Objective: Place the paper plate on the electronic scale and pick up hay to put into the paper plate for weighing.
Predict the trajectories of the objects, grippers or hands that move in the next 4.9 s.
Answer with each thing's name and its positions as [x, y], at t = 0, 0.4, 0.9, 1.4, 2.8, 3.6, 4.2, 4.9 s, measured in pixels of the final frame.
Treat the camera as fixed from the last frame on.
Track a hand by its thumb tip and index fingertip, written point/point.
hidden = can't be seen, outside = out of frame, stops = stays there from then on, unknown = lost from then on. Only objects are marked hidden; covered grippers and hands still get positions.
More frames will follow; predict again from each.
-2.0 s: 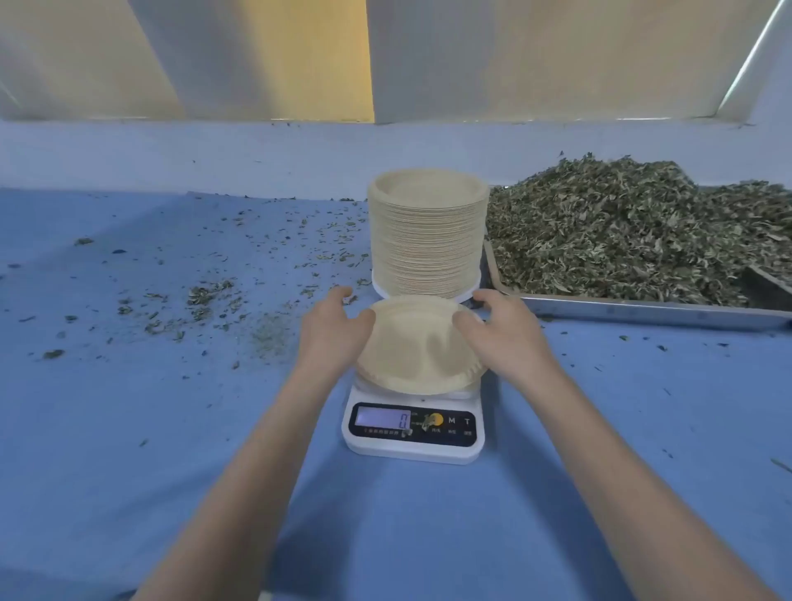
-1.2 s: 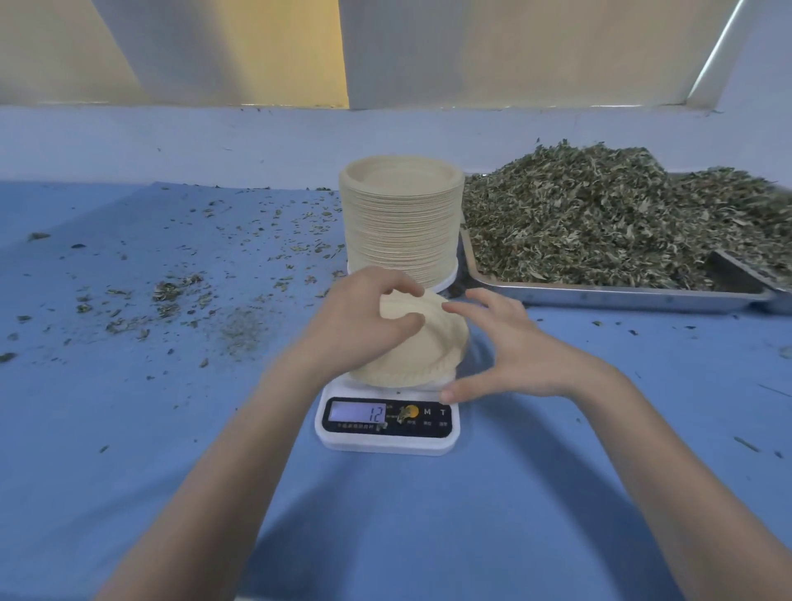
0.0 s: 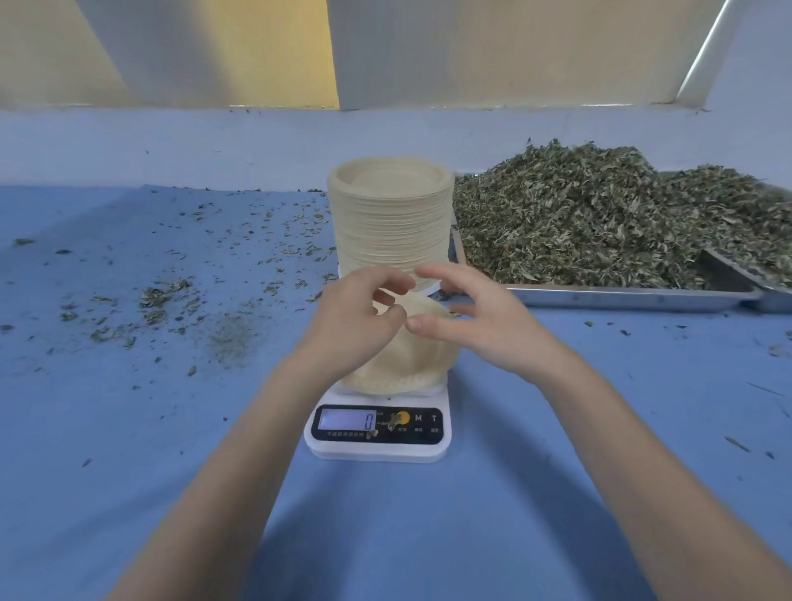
handful of dried green hay: hidden hidden [518, 268] [503, 270] [385, 313] [388, 340] stops
left hand: [395, 305]/[419, 285] [509, 264]/[520, 242] [520, 288]/[518, 235] [501, 280]/[498, 258] [386, 277]/[394, 241] [372, 262]/[387, 230] [500, 238]/[497, 218] [389, 303]/[402, 272]
right hand: [400, 326]/[407, 267] [516, 276]/[514, 233] [523, 292]/[521, 246] [505, 286]/[500, 255] [374, 268]/[363, 254] [369, 243]/[353, 224] [496, 246]/[491, 221] [376, 289]/[367, 280]

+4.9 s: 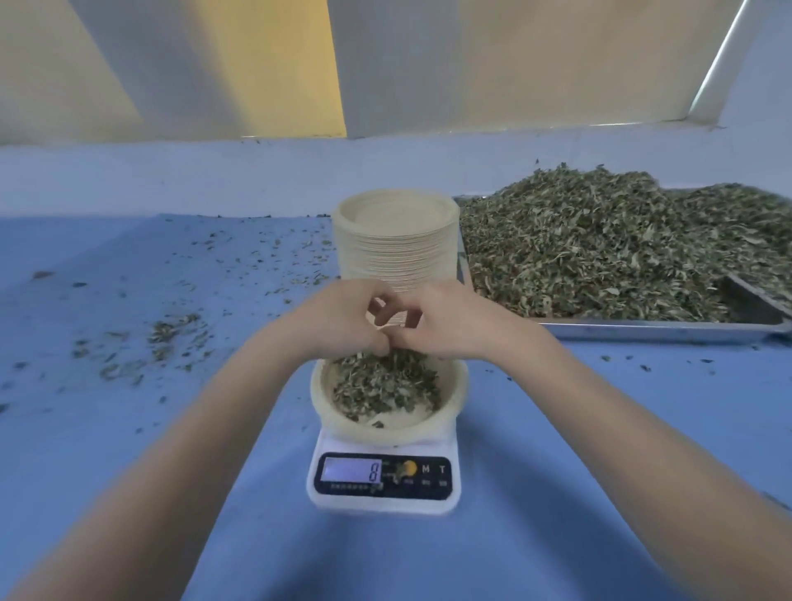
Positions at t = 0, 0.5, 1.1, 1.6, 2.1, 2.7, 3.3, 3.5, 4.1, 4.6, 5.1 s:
left hand: [392, 347]/[405, 314] [382, 359]/[368, 274] [384, 302]/[394, 275] [380, 315]/[392, 307] [379, 304]/[383, 273] [515, 271]/[514, 254] [390, 332]/[384, 334] [366, 373]/[368, 370] [384, 366]/[387, 343] [370, 327]/[372, 309] [363, 331]/[372, 313]
right hand: [378, 332]/[369, 321] [381, 339]/[371, 335] [386, 293]/[369, 289] [387, 307]/[370, 300] [389, 300]/[375, 289] [509, 270]/[504, 257] [389, 331]/[386, 336] [360, 388]/[368, 375] [384, 345]/[375, 345] [369, 303]/[360, 302] [355, 309]/[352, 300]

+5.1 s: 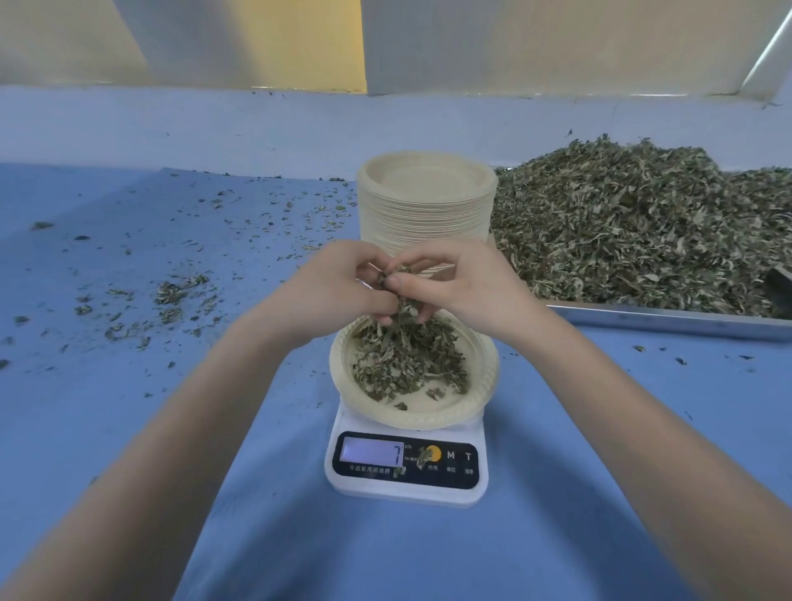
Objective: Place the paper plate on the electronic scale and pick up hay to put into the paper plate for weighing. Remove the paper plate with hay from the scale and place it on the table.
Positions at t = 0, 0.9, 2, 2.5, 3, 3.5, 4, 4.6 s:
beige paper plate: [413, 367] [413, 367] [331, 313] [257, 208] [288, 198] [306, 176] [315, 181] [315, 181]
handful of dried green hay: [407, 357] [407, 357] [328, 300] [263, 207] [293, 198] [311, 176] [321, 179] [321, 179]
left hand: [393, 305]/[403, 286] [510, 266]/[530, 253] [245, 282]/[263, 293] [214, 220]/[217, 229] [273, 219]/[277, 220] [298, 192]/[296, 187] [284, 193]/[278, 183] [329, 144]/[328, 152]
right hand: [386, 281]/[383, 271] [525, 277]/[517, 272] [399, 301]/[400, 310] [293, 234]/[297, 239] [304, 213]/[304, 215] [313, 187]/[309, 181] [294, 183]/[297, 179] [341, 125]/[341, 131]

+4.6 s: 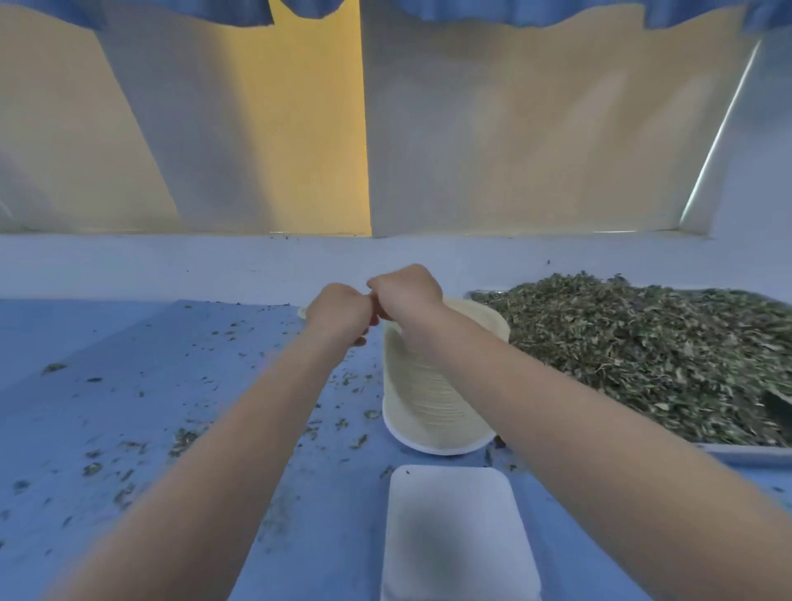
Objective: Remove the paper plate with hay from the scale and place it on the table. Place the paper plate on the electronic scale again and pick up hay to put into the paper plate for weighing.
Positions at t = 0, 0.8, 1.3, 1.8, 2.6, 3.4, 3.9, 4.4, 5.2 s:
beige paper plate: [458, 322] [450, 305] [486, 397] [450, 503] [455, 511] stops
left hand: [366, 306]/[368, 317] [391, 309]/[402, 293] [415, 403]/[410, 405] [389, 513]/[388, 488] [380, 495]/[379, 487] [434, 461]/[430, 434] [404, 466]/[403, 447] [588, 451]/[582, 413] [559, 434]/[544, 390]
right hand: [376, 290]/[377, 297] [505, 302]/[501, 308] [566, 385]/[577, 405] [518, 496]/[505, 497] [532, 486]/[528, 432] outside/[528, 467] outside/[541, 456] [588, 530]/[582, 401] [569, 441]/[550, 395]

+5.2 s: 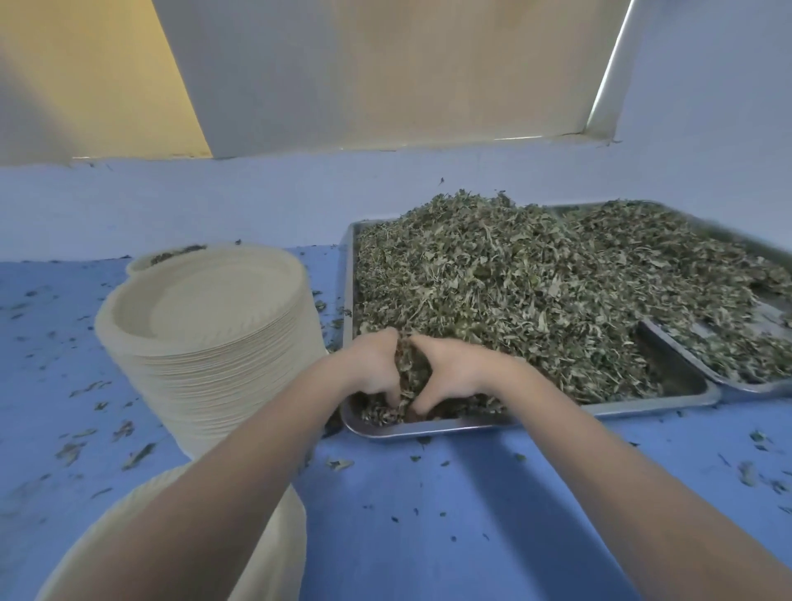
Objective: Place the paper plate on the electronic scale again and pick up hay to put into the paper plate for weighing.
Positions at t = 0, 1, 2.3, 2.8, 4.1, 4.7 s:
handful of dried green hay: [407, 372] [384, 320] [173, 589] stops
small pinch of dried green hay: hidden hidden hidden hidden [454, 359] [342, 334]
left hand: [399, 406]/[394, 348] [338, 333]/[363, 333] [62, 494]/[100, 455] outside/[92, 450] [441, 373]/[447, 336] [320, 362]/[344, 350]
right hand: [408, 413]/[399, 355] [361, 333]/[355, 302] [153, 492]/[144, 472] [127, 500]/[116, 474] [454, 367]/[444, 354] [347, 333]/[339, 315]

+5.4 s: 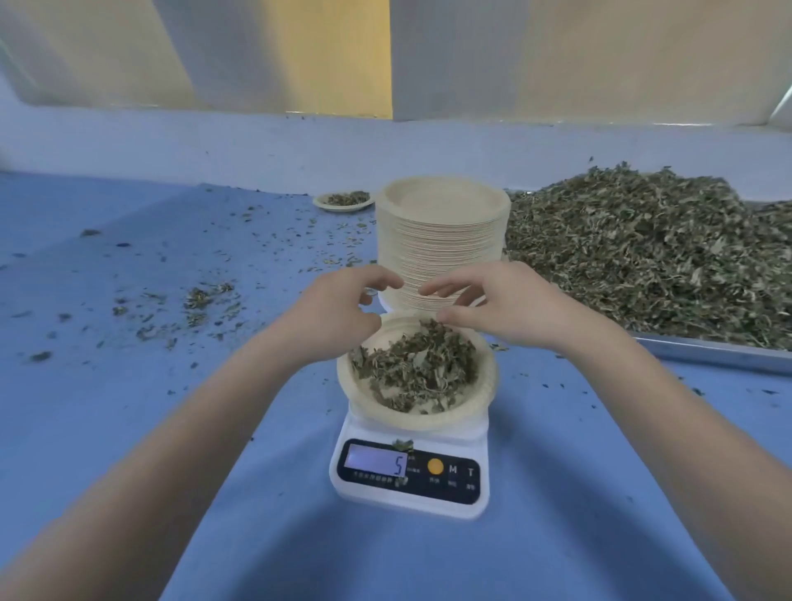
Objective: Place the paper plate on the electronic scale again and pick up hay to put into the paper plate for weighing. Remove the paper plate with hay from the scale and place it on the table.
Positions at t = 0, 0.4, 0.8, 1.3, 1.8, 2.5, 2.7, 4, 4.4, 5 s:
beige paper plate: [417, 371] [417, 371] [417, 371] [417, 371] [417, 371] [417, 371] [417, 370] [333, 224] [384, 210] [380, 190]
handful of dried green hay: [417, 367] [417, 367] [417, 367] [417, 367] [417, 367] [417, 367] [415, 368] [334, 224] [385, 208] [381, 188]
left hand: [370, 311]/[404, 276] [386, 296]/[418, 279] [409, 296]/[434, 277] [397, 287]/[434, 271] [411, 270]/[448, 261] [366, 319]/[375, 298] [349, 333]/[344, 321] [294, 235]/[281, 237] [310, 233]/[316, 236] [307, 223]/[315, 229]
right hand: [429, 315]/[411, 290] [423, 304]/[406, 294] [436, 306]/[421, 296] [408, 322]/[404, 317] [423, 281]/[418, 277] [458, 407]/[440, 302] [456, 438]/[439, 307] [340, 246]/[344, 243] [380, 225]/[378, 228] [363, 200]/[366, 206]

